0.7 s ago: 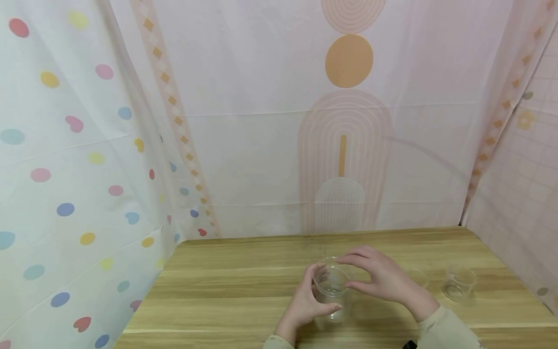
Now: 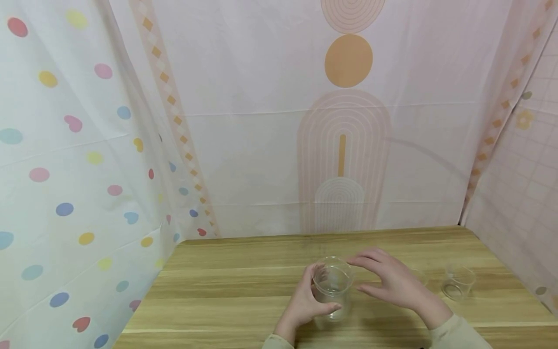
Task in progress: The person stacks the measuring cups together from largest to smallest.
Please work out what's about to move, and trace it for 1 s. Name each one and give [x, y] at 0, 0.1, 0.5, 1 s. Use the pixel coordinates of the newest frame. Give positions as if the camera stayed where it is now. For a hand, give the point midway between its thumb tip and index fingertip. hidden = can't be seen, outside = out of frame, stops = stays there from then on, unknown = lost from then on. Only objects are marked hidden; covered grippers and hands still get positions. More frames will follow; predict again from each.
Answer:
right hand: [339, 273] [341, 274] [349, 275] [361, 278]

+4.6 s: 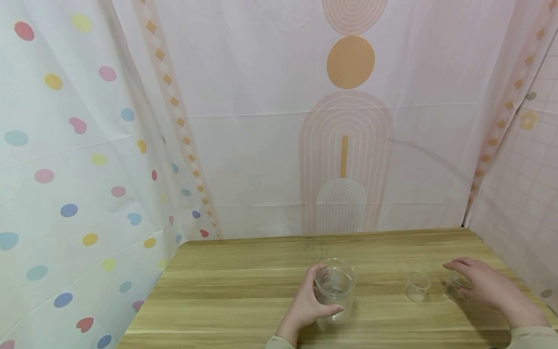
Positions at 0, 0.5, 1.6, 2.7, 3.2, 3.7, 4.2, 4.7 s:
medium clear measuring cup: [460, 285] [460, 285] [463, 285] [462, 278] [457, 267] [447, 260] [436, 259] [423, 259]
right hand: [436, 278] [436, 280] [439, 280] [440, 273] [435, 264] [427, 257] [416, 256] [404, 256]

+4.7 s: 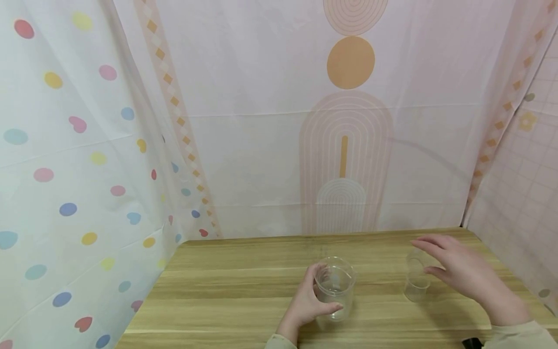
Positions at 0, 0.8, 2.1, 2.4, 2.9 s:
medium clear measuring cup: [422, 259] [405, 260] [382, 256] [379, 252] [375, 248]
right hand: [403, 256] [386, 257] [364, 253] [362, 249] [359, 246]

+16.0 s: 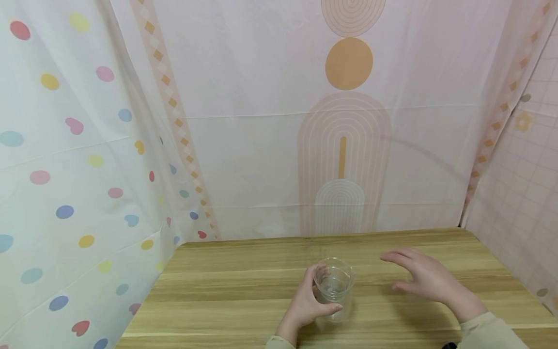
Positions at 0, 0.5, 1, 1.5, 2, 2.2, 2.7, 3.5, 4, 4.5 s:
small clear measuring cup: hidden [415, 285] [415, 285] [415, 285] [415, 285] [415, 286] [415, 287] [413, 290] [407, 290] [400, 290]
right hand: [373, 270] [382, 273] [388, 277] [395, 282] [398, 284] [398, 284] [397, 285] [395, 285] [391, 283] [386, 280]

